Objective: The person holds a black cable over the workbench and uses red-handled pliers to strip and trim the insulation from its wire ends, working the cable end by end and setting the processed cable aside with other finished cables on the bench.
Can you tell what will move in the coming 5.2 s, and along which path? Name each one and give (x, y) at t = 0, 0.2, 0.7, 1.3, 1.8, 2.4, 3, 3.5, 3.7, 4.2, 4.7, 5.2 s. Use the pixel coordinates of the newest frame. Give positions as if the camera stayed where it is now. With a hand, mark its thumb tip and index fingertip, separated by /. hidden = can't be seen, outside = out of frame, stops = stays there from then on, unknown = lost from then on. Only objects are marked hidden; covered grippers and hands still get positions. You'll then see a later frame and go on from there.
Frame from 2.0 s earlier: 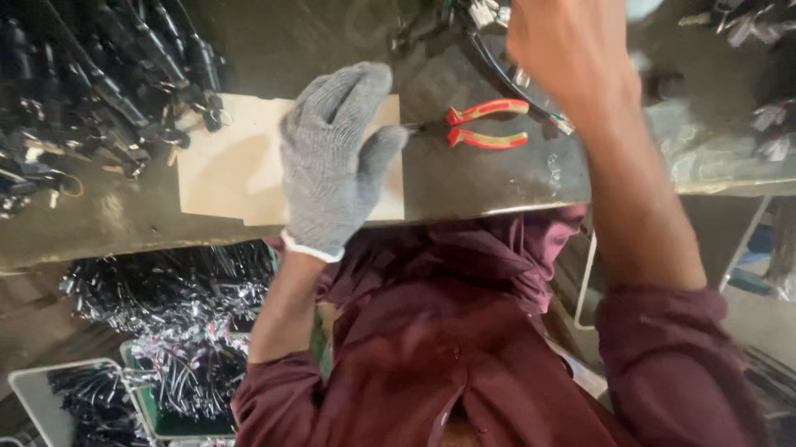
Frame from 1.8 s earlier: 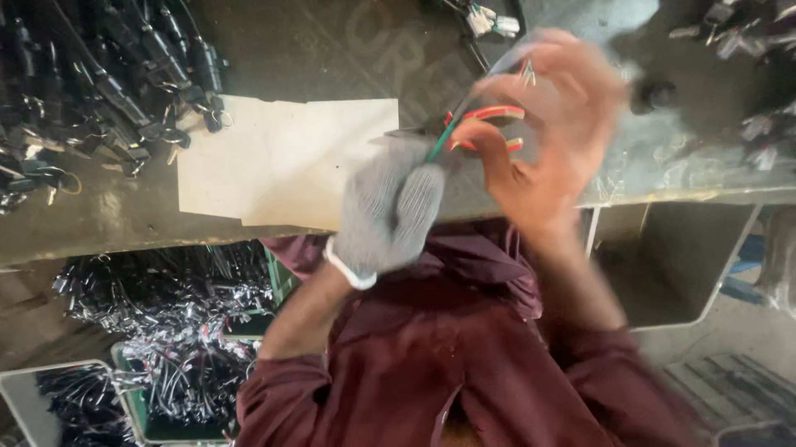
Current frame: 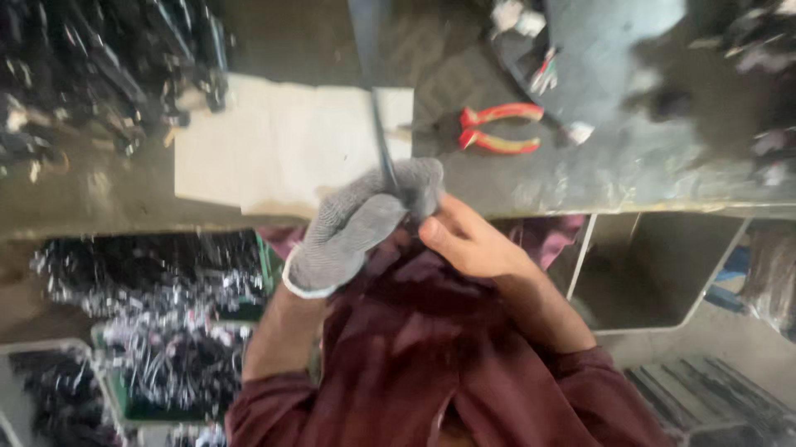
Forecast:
black cable with key switch: (377, 124) (328, 219) (293, 227) (295, 218) (314, 199) (314, 222) (306, 208) hidden hidden hidden hidden hidden
black cable with key switch: hidden hidden hidden hidden hidden hidden hidden hidden hidden (522, 105) (458, 92) (369, 247)
left hand: (400, 206)/(419, 184) (419, 202)/(407, 176) (441, 222)/(426, 199) (428, 230)/(423, 211) (427, 225)/(420, 191) (421, 248)/(409, 221) (426, 224)/(420, 204) (419, 204)/(417, 169) (410, 195)/(402, 165) (446, 210)/(449, 187) (409, 244)/(423, 241) (325, 226)/(337, 192)
right hand: (431, 214)/(424, 174) (421, 219)/(426, 175) (463, 211)/(443, 178) (437, 224)/(446, 189) (443, 221)/(452, 176) (442, 229)/(452, 196) (456, 231)/(454, 199) (682, 32)/(689, 4) unknown

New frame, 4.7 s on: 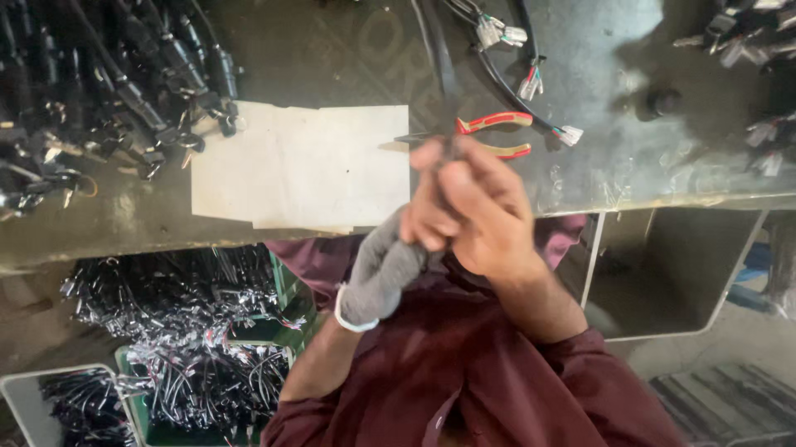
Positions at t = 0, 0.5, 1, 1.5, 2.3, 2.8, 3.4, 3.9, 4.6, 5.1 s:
red-handled pliers: (480, 132) (480, 132) (480, 132) (480, 132) (480, 132) (480, 132) (480, 132) (480, 132) (478, 197) (469, 206)
black cable with key switch: (448, 106) (372, 251) (468, 285) (420, 156) (321, 215) (321, 202) (337, 170) (369, 119) (474, 122) (479, 147)
left hand: (411, 249)/(425, 246) (330, 232)/(340, 201) (498, 336)/(498, 309) (397, 230)/(420, 230) (429, 229)/(408, 186) (431, 222)/(424, 189) (444, 243)/(453, 197) (436, 216)/(444, 193) (419, 221)/(438, 184) (437, 252)/(426, 178)
right hand: (466, 178)/(432, 168) (412, 272)/(409, 249) (620, 247)/(507, 262) (492, 182)/(451, 151) (452, 223)/(440, 195) (439, 223)/(437, 191) (444, 232)/(419, 225) (437, 223)/(442, 183) (460, 205)/(460, 185) (456, 204)/(460, 184)

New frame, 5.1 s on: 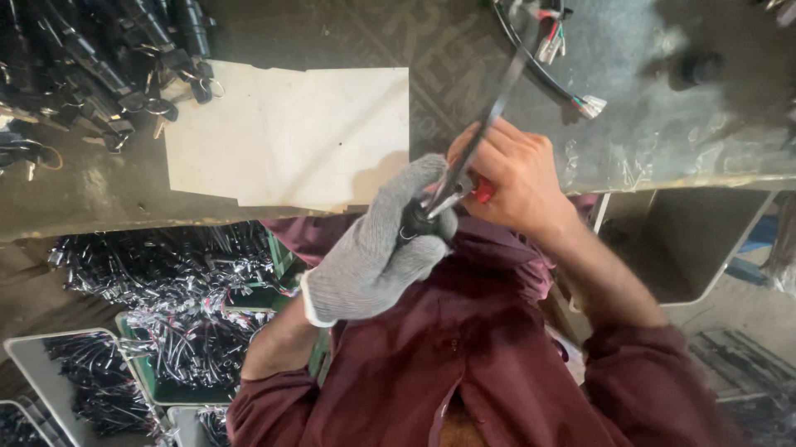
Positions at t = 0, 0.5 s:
black cable with key switch: (488, 122) (481, 93)
left hand: (436, 243)/(424, 157) (427, 207)/(407, 165)
right hand: (457, 182)/(463, 161) (468, 200)/(478, 181)

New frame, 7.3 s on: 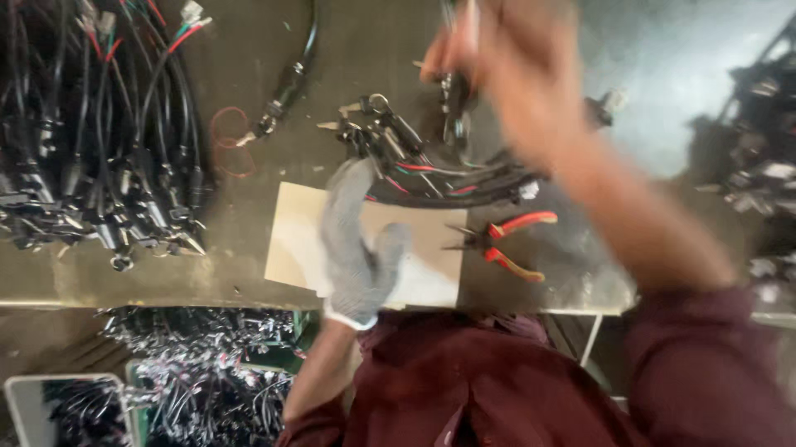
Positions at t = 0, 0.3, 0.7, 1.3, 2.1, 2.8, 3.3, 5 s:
black cable with key switch: (456, 84) (502, 234) (444, 343) (402, 372) (503, 357) (366, 321) (372, 297) (414, 241)
left hand: (396, 229)/(368, 182) (470, 297)/(477, 283) (444, 324)/(447, 308) (411, 389)/(432, 375) (466, 352)/(449, 338) (453, 338)/(423, 292) (450, 320)/(434, 283) (446, 306)/(448, 267)
right hand: (452, 86)/(445, 77) (498, 251)/(448, 236) (463, 401)/(427, 386) (419, 390)/(413, 364) (650, 376)/(582, 363) (465, 333)/(463, 308) (461, 329)/(459, 300) outside

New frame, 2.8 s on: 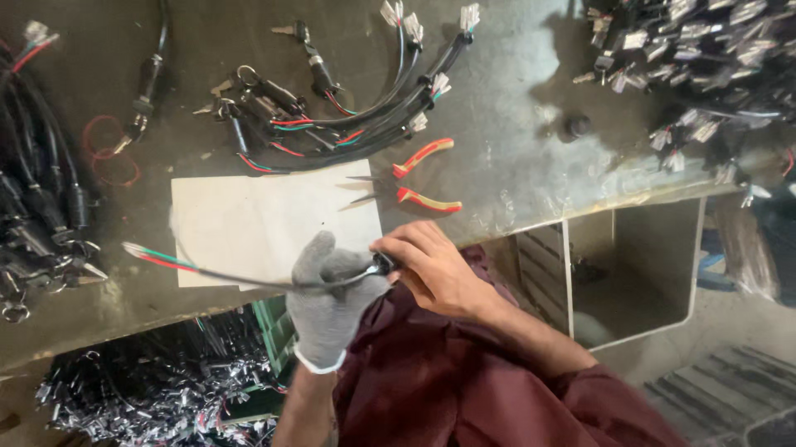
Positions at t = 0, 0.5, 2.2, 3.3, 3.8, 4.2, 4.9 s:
red-handled pliers: (410, 183) (410, 183) (410, 183) (412, 239) (403, 248) (414, 241) (420, 257)
black cable with key switch: (280, 286) (281, 259) (302, 184) (433, 183) (420, 185) (403, 196) (414, 186)
left hand: (380, 282)/(338, 245) (373, 265)/(347, 233) (353, 242)/(351, 208) (363, 255)/(367, 214) (352, 259)/(365, 217) (403, 298)/(379, 224) (395, 277)/(356, 241)
right hand: (393, 277)/(377, 245) (387, 271)/(374, 241) outside (386, 240)/(405, 220) (385, 248)/(397, 234) (398, 248)/(401, 226) (418, 262)/(415, 240)

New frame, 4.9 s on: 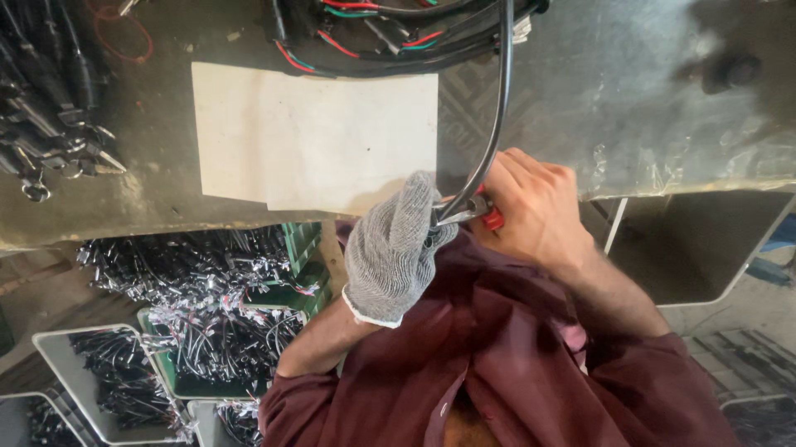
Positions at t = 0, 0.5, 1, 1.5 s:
black cable with key switch: (500, 118) (502, 115) (501, 111) (538, 180)
left hand: (447, 225)/(414, 180) (450, 219)/(422, 179) (451, 231)/(423, 154) (458, 257)/(459, 167)
right hand: (476, 210)/(480, 186) (463, 200)/(492, 195) (453, 215)/(466, 187) (445, 204)/(462, 182)

